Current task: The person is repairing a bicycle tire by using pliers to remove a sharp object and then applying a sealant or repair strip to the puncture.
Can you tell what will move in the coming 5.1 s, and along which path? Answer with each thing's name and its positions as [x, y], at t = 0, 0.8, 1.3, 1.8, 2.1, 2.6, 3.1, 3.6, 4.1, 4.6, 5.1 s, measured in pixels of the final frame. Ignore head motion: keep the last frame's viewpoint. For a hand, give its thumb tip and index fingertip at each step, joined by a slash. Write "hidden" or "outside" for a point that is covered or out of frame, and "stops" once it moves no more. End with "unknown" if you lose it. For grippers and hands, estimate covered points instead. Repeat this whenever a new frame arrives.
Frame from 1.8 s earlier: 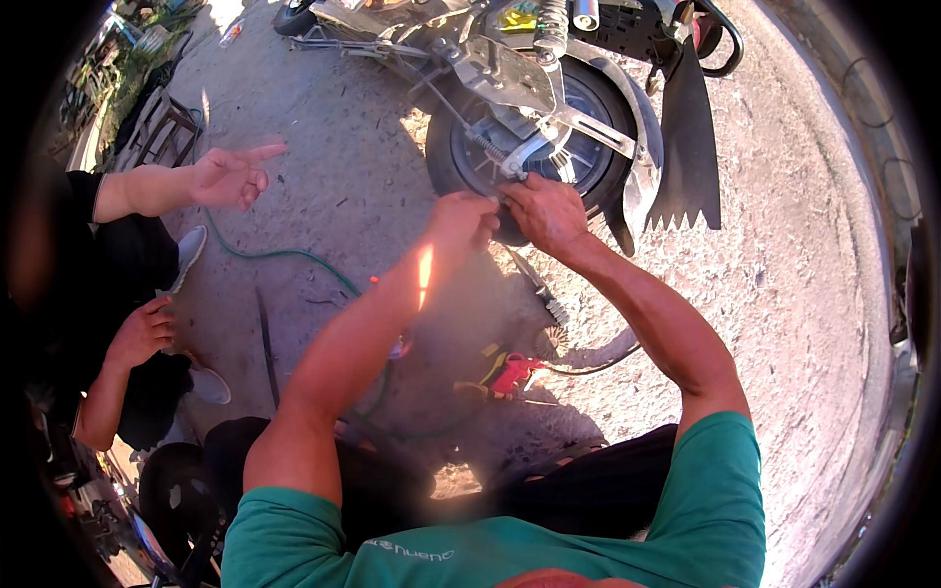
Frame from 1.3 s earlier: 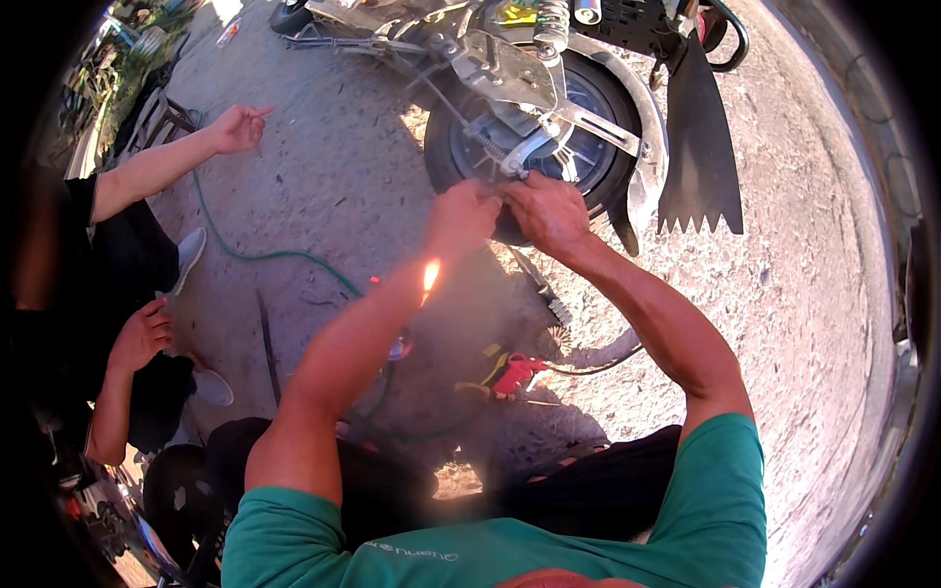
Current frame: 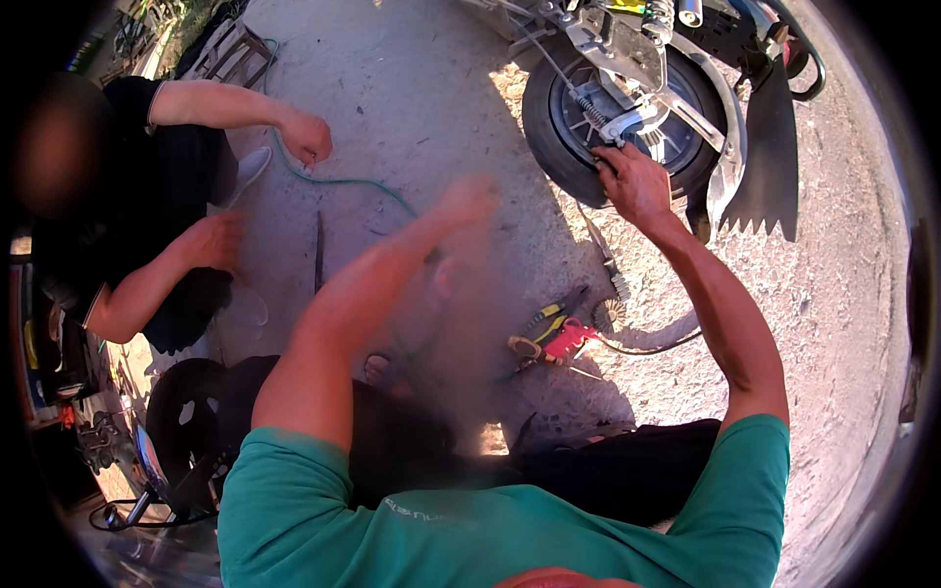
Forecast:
red tire inflator gun with gauge and black hose: [570, 338] [570, 338] [570, 338] [583, 333] [566, 344] [560, 355] [548, 354] [550, 355] [562, 359] [560, 359] [538, 341]
yellow-handled screwdriver: [550, 359] [550, 359] [566, 376] [581, 405] stops
left hand: [497, 200]/[494, 193] [489, 299]/[480, 288] [540, 385]/[542, 372] [582, 344]/[587, 337] [562, 353]/[562, 349] [580, 339]/[575, 327] [578, 233]/[565, 227] [590, 225]/[582, 221] [612, 254]/[603, 253] [614, 216]/[631, 227] [577, 157]/[602, 189]
right hand: [607, 166]/[603, 152] [604, 167]/[602, 147] [601, 167]/[599, 146] [606, 173]/[602, 149] [624, 225]/[615, 207] [686, 321]/[705, 323] [690, 319]/[704, 320] [687, 321]/[705, 328] [664, 287]/[670, 293] [628, 250]/[629, 237] [614, 200]/[612, 188]

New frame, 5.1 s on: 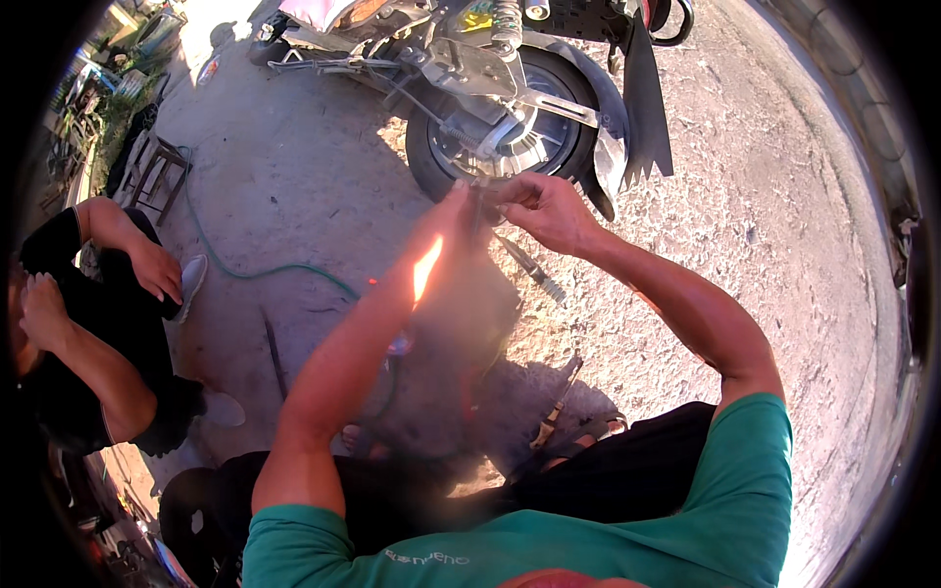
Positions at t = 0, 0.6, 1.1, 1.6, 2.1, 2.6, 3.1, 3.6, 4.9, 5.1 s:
red tire inflator gun with gauge and black hose: [475, 367] [460, 375] [465, 371] [447, 373] [439, 354] stops
left hand: [457, 186]/[491, 207] [485, 202]/[495, 210] [462, 213]/[452, 218] [463, 196]/[452, 199] [466, 197]/[456, 198] [466, 196]/[456, 208] [472, 195]/[463, 203] [471, 195]/[462, 203] [440, 372]/[423, 372] [447, 382]/[434, 387]
right hand: [502, 213]/[499, 202] [493, 205]/[486, 192] [504, 209]/[496, 178] [492, 206]/[490, 172] [494, 200]/[490, 175] [492, 198]/[486, 178] [491, 183]/[491, 176] stops

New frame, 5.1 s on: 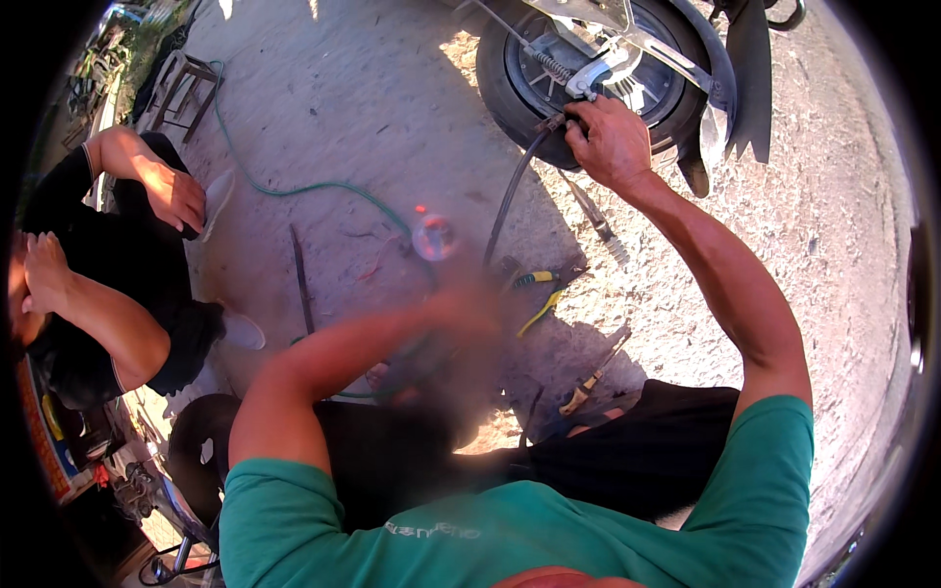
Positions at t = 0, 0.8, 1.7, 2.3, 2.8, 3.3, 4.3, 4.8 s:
red tire inflator gun with gauge and black hose: [481, 298] [500, 328] [509, 320] [504, 316] [503, 316] [512, 319] [507, 319] [518, 337]
left hand: [486, 328]/[471, 330] [500, 341]/[494, 328] [510, 334]/[504, 319] [503, 336]/[496, 320] [502, 335]/[497, 321] [507, 334]/[500, 321] [506, 337]/[505, 323] [507, 356]/[514, 345]
right hand: [574, 124]/[572, 110] [571, 125]/[569, 110] [573, 124]/[570, 112] [572, 127]/[569, 114] [573, 128]/[569, 116] [575, 314]/[573, 311] [536, 221]/[539, 213] [570, 123]/[533, 145]

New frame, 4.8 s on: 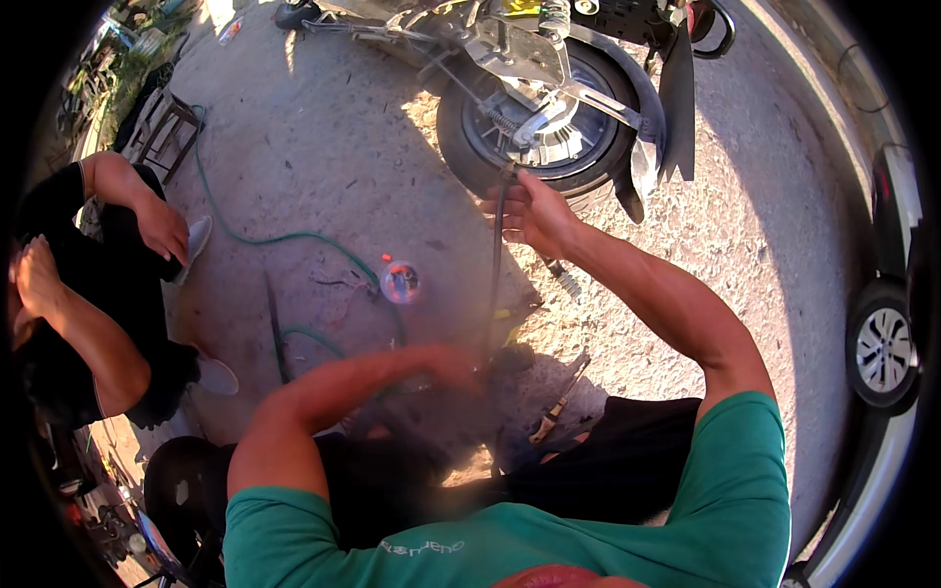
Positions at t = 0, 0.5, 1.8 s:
red tire inflator gun with gauge and black hose: [484, 370] [497, 373] [492, 327]
left hand: [475, 393]/[481, 383] [491, 398]/[497, 390] [483, 355]/[488, 338]
right hand: [519, 173]/[487, 195] [509, 168]/[483, 185] [503, 286]/[501, 293]

